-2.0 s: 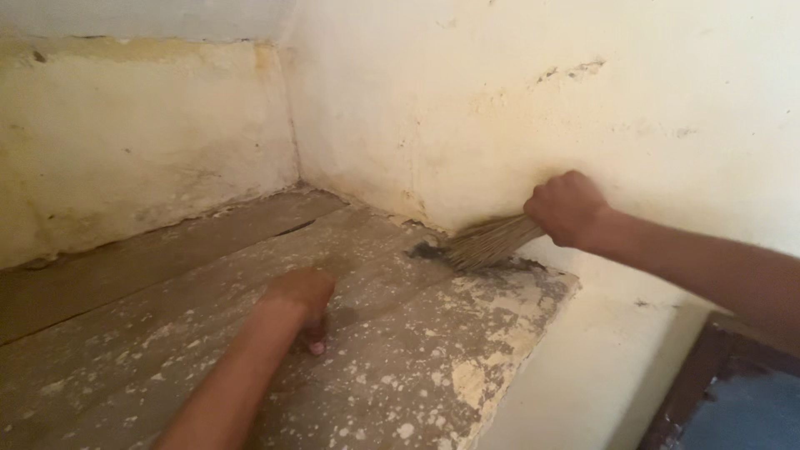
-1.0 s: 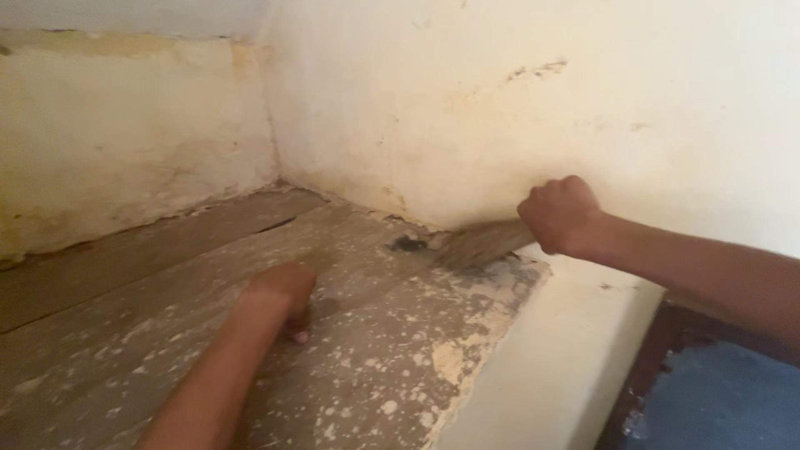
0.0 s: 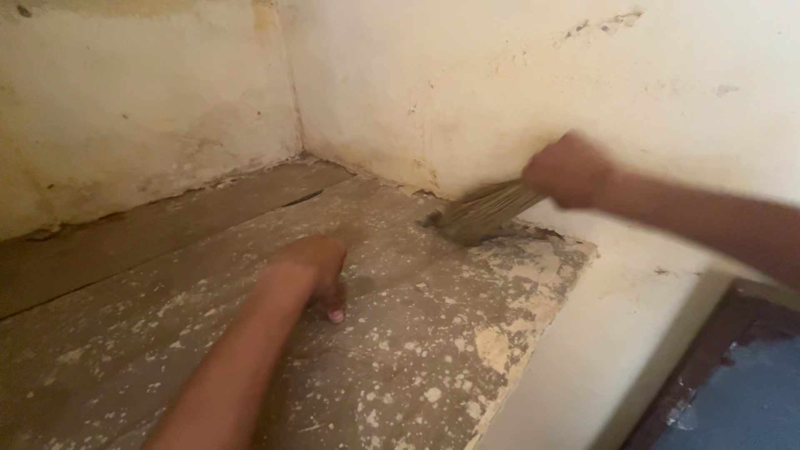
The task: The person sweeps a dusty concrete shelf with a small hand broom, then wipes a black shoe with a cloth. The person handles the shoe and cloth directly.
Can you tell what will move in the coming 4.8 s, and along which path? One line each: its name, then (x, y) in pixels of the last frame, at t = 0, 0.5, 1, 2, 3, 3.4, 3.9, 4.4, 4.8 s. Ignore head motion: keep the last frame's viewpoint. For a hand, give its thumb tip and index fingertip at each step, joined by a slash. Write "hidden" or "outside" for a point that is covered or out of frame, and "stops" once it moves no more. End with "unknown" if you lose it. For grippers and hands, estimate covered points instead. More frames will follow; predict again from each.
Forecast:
small straw hand broom: (504, 201) (462, 166) (469, 160) (459, 189) (512, 230) (513, 238) (490, 240) (482, 271) (470, 242)
left hand: (332, 320)/(327, 283) (336, 321)/(327, 287) (350, 276)/(351, 255) (348, 281)/(356, 249) (333, 286)/(328, 272) (327, 359)/(305, 323) (316, 379)/(289, 345) (300, 372)/(282, 334) (305, 379)/(272, 311)
right hand: (553, 182)/(554, 183) (497, 168)/(498, 164) (514, 153)/(514, 149) (497, 161)/(499, 167) (589, 227)/(563, 212) (584, 225)/(560, 223) (555, 222)/(522, 220) (542, 248)/(526, 251) (513, 245)/(515, 246)

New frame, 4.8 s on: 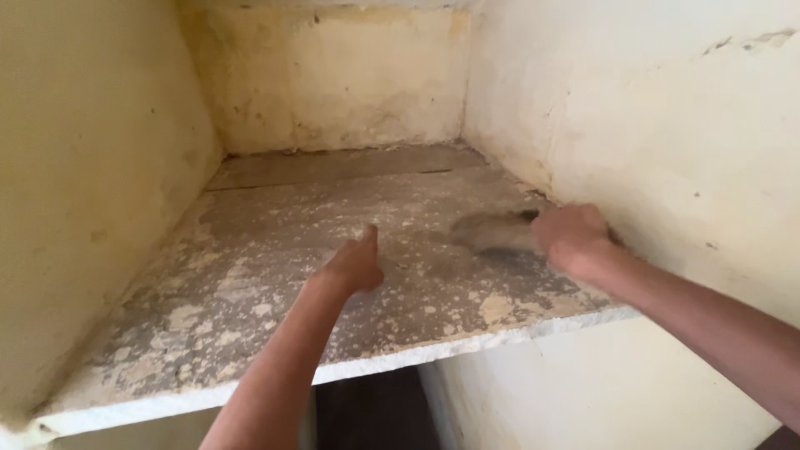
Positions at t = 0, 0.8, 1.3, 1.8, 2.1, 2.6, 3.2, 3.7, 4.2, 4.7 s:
small straw hand broom: (520, 233) (466, 267) (470, 314) (518, 335) (408, 319) (335, 346) (222, 357) (158, 358) (353, 356) (489, 326)
left hand: (367, 273)/(366, 228) (285, 312)/(293, 315) (256, 342)/(276, 325) (188, 371)/(207, 358) (153, 394)/(178, 369) (46, 419)/(115, 350) outside/(42, 361) outside (12, 436)/(72, 342) (74, 415)/(137, 316)
right hand: (557, 247)/(561, 250) (520, 266)/(518, 263) (539, 337)/(536, 344) (568, 384)/(574, 385) (491, 366)/(492, 356) (410, 379)/(403, 362) (306, 366)/(295, 355) (240, 360)/(234, 348) (402, 396)/(404, 383) (514, 369)/(522, 359)

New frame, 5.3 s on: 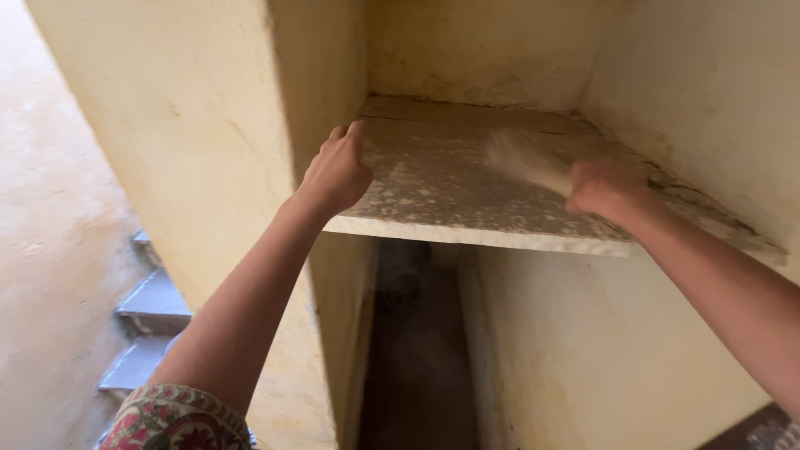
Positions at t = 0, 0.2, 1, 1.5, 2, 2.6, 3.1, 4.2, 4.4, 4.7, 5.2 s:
small straw hand broom: (552, 174) (475, 217) (399, 245) (431, 202) (552, 117) (544, 116) (659, 74) (597, 104) (575, 113) (588, 109) (557, 120)
left hand: (349, 173)/(359, 127) (332, 167)/(346, 121) (342, 159)/(343, 152) (365, 127)/(353, 99) (429, 128)/(421, 100) (511, 107)/(502, 84) (516, 123)/(517, 117) (511, 156)/(512, 140) (511, 157)/(513, 140) (514, 156)/(513, 141) (481, 151)/(474, 139)
right hand: (564, 216)/(571, 210) (511, 249)/(512, 240) (456, 223)/(433, 213) (472, 215)/(471, 202) (520, 171)/(525, 161) (540, 164)/(540, 165) (697, 98)/(701, 92) (606, 111)/(610, 109) (583, 116)/(585, 115) (601, 107)/(606, 105) (579, 112)/(576, 108)

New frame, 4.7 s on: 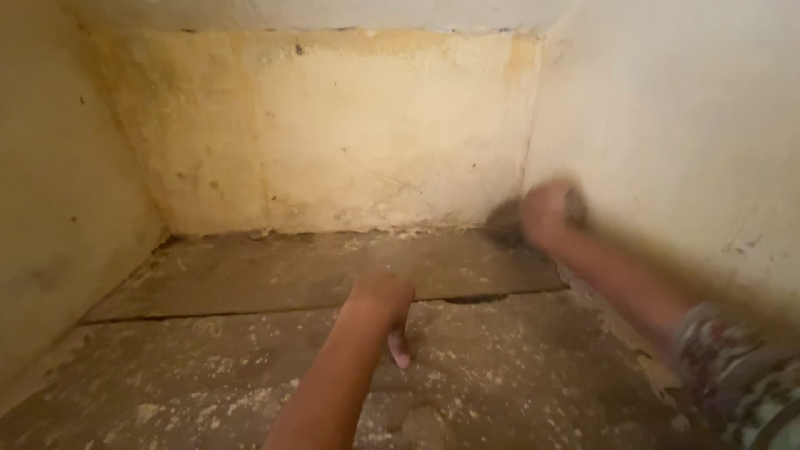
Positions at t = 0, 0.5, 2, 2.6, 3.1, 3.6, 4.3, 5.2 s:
small straw hand broom: (525, 215) (480, 237) (435, 246) (483, 211) (513, 213) (538, 243) (536, 303) (471, 251)
left hand: (396, 363)/(397, 314) (340, 336)/(332, 303) (328, 348)/(312, 314) (329, 346)/(315, 281) (328, 341)/(316, 298) (331, 341)/(328, 297) (330, 341)/(331, 298) (316, 336)/(310, 305)
right hand: (547, 211)/(553, 207) (512, 224)/(506, 214) (475, 251)/(458, 230) (503, 235)/(504, 223) (547, 239)/(550, 226) (582, 275)/(576, 262) (571, 320)/(562, 298) (490, 260)/(492, 251)

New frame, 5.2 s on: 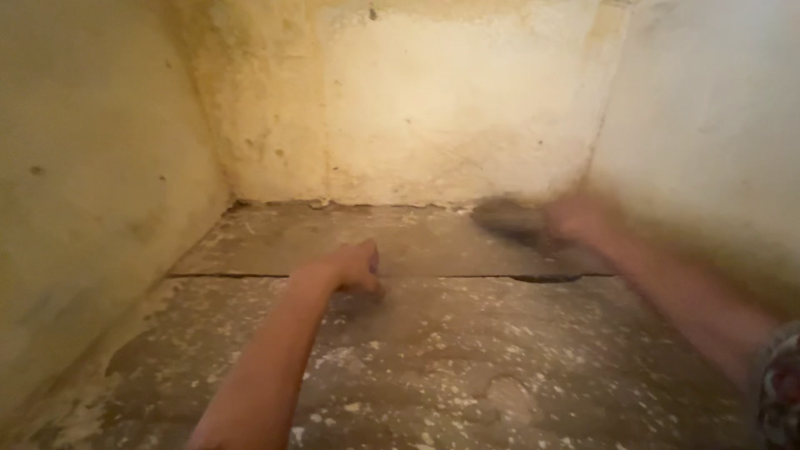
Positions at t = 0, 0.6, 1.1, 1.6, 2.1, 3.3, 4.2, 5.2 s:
small straw hand broom: (531, 222) (457, 226) (425, 245) (445, 279) (478, 292) (307, 295) (206, 287) outside
left hand: (378, 293)/(372, 264) (309, 273)/(310, 264) (299, 273)/(302, 259) (257, 310)/(260, 299) (170, 400)/(173, 391) outside outside unknown
right hand: (552, 233)/(554, 224) (494, 231)/(488, 218) (468, 251)/(455, 233) (486, 296)/(487, 284) (525, 326)/(510, 300) (352, 301)/(342, 285) (285, 300)/(285, 279) outside

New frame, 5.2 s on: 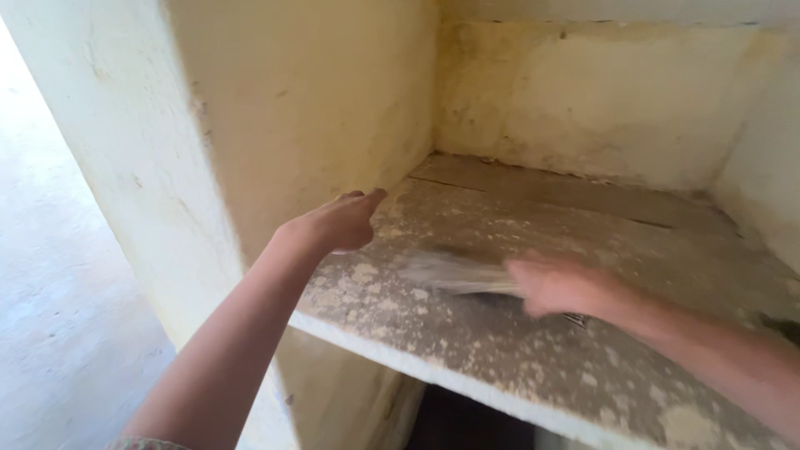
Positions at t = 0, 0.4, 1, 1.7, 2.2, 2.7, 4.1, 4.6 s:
small straw hand broom: (488, 278) (535, 240) (472, 250) (436, 281) (418, 260) (408, 290) (369, 234) (416, 346)
left hand: (352, 228)/(384, 186) (311, 262)/(349, 207) (283, 266)/(325, 208) (268, 272)/(302, 218) (254, 272)/(291, 218) (277, 262)/(296, 218) (321, 263)/(311, 277) (333, 364)/(336, 359)
right hand: (541, 305)/(535, 292) (564, 265)/(572, 256) (514, 291)/(510, 269) (470, 313)/(468, 298) (455, 302)/(456, 286) (452, 332)/(444, 298) (607, 299)/(604, 318) (707, 322)/(678, 315)

